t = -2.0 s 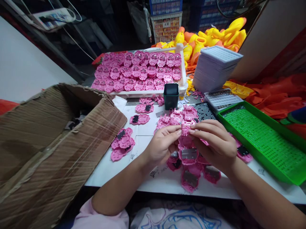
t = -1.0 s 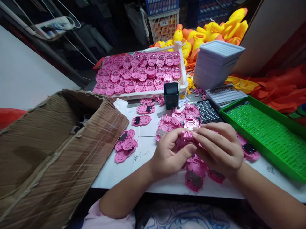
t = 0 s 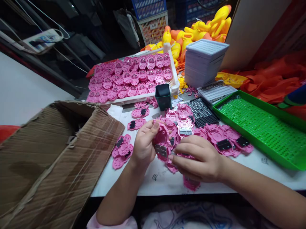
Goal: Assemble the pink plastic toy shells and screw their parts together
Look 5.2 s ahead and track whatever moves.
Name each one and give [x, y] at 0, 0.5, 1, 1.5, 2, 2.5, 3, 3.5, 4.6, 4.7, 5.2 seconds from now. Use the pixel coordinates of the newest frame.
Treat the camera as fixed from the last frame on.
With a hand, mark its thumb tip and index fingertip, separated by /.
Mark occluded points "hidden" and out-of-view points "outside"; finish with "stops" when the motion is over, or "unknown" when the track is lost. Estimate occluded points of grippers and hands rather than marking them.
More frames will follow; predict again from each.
pink toy shell with metal plate: [163, 140] [165, 134] [163, 161] [153, 162] stops
pink toy shell with metal plate: [121, 144] [121, 144] [121, 144] [126, 143] [116, 136] [136, 110] [141, 136] [168, 151] [178, 151] [167, 139] hidden
left hand: [162, 121]/[164, 126] [159, 117]/[168, 116] [128, 155]/[122, 142] [131, 151]/[132, 142] [109, 136]/[113, 131] [119, 104]/[125, 108] [133, 120]/[146, 123] [169, 132]/[180, 142] [177, 162]/[185, 141] [170, 149]/[175, 129] [148, 106]/[144, 97]
right hand: [176, 163]/[172, 160] [174, 154]/[170, 150] [171, 178]/[162, 168] [153, 176]/[153, 168] unknown

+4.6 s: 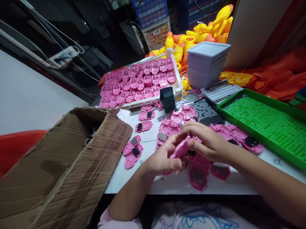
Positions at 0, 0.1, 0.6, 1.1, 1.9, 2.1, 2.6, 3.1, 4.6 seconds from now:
pink toy shell with metal plate: [182, 150] [172, 139] hidden hidden [179, 145] [184, 150] [181, 145] [178, 145] [143, 123]
small pink plastic latch: hidden hidden hidden [145, 101] [158, 113] [163, 117] [179, 131] [179, 134] hidden
left hand: [181, 159]/[189, 140] [174, 147]/[179, 129] [154, 109]/[150, 100] [153, 104]/[148, 98] [174, 123]/[189, 128] [177, 130]/[184, 130] [178, 132]/[183, 135] [176, 135]/[185, 136] [144, 115]/[144, 114]
right hand: [185, 141]/[180, 138] [190, 136]/[181, 130] [192, 126]/[186, 124] [192, 122]/[188, 121] [191, 134]/[187, 127] [188, 135]/[181, 129] [191, 138]/[182, 136] [187, 142]/[179, 136] [194, 130]/[187, 128]

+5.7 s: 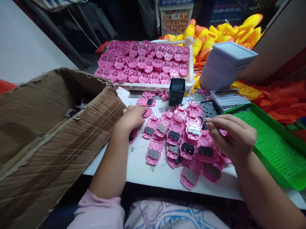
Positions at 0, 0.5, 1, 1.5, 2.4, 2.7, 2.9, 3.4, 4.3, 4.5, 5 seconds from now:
pink toy shell with black plate: [146, 113] [145, 111] [144, 98] [144, 96] [179, 120] [185, 129] [186, 132] [190, 135] [206, 140] [215, 126] [247, 131]
left hand: [143, 119]/[147, 111] [144, 116]/[145, 109] [151, 109]/[147, 98] [158, 105]/[150, 93] [181, 129]/[182, 110] [185, 137]/[188, 118] [186, 139]/[190, 122] [186, 140]/[193, 126] [197, 152]/[203, 130] [178, 109]/[179, 102] [167, 100]/[168, 96]
right hand: [207, 127]/[206, 125] [212, 114]/[209, 114] [193, 92]/[195, 91] unknown

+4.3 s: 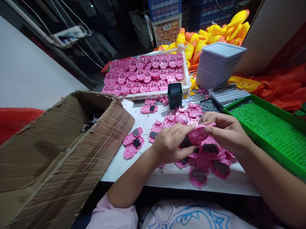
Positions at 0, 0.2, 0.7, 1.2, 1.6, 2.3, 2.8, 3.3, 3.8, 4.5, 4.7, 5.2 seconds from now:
pink toy shell with black plate: [196, 135] [200, 122] [210, 121] [203, 126] [188, 136] [187, 142] [187, 138] [189, 139] [189, 139] [188, 140] [187, 139] [185, 139]
small pink plastic latch: hidden hidden [165, 101] [171, 110] [186, 128] [186, 126] [184, 126] [184, 126] [184, 125] [184, 127] stops
left hand: [198, 149]/[199, 128] [175, 112]/[176, 106] [168, 105]/[168, 101] [174, 108]/[170, 106] [185, 128]/[188, 120] [191, 134]/[188, 120] [189, 133]/[185, 122] [191, 132]/[192, 120] [189, 131]/[192, 126] [187, 129]/[190, 128] [185, 131]/[186, 130] [187, 132]/[186, 128]
right hand: [203, 129]/[207, 131] [213, 113]/[214, 114] [224, 105]/[222, 108] [209, 113]/[210, 116] [194, 127]/[189, 127] [193, 136]/[188, 128] [194, 133]/[189, 128] [195, 133]/[187, 129] [196, 134]/[188, 127] [195, 136]/[188, 130] [194, 137]/[189, 129] [191, 138]/[187, 131]

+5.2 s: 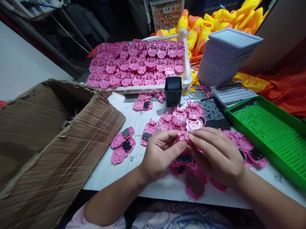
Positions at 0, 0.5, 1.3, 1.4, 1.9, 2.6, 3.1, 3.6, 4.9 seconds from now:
pink toy shell with black plate: [184, 150] [176, 163] [143, 127] [144, 128] [156, 143] [172, 155] [179, 145] [186, 158] [144, 126]
small pink plastic latch: [183, 136] [173, 137] hidden hidden hidden hidden hidden hidden hidden
left hand: [186, 142]/[186, 136] [181, 141]/[180, 138] [150, 115]/[147, 107] [151, 115]/[150, 109] [159, 131]/[165, 127] [174, 141]/[174, 126] [172, 142]/[172, 130] [177, 166]/[166, 168] [143, 113]/[141, 106]
right hand: [191, 148]/[187, 140] [196, 153]/[190, 147] [198, 148]/[192, 143] [197, 147]/[192, 143] [195, 149]/[190, 146] [182, 174]/[181, 164] [188, 154]/[189, 159] [195, 159]/[197, 165] [198, 142]/[191, 121]

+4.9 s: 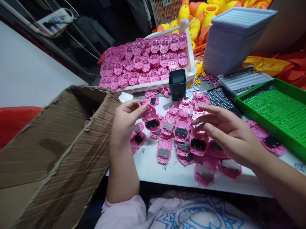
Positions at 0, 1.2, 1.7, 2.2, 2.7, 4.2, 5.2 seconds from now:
pink toy shell with black plate: [151, 118] [154, 125] stops
pink toy shell with black plate: [151, 101] [151, 101] [150, 107] [149, 105] [193, 119] [190, 147] [185, 158]
left hand: [149, 107]/[147, 101] [149, 110]/[151, 103] [152, 111]/[154, 104] [154, 107]/[153, 104] [188, 136]/[198, 135] [199, 131]/[201, 151] [170, 150]/[217, 172]

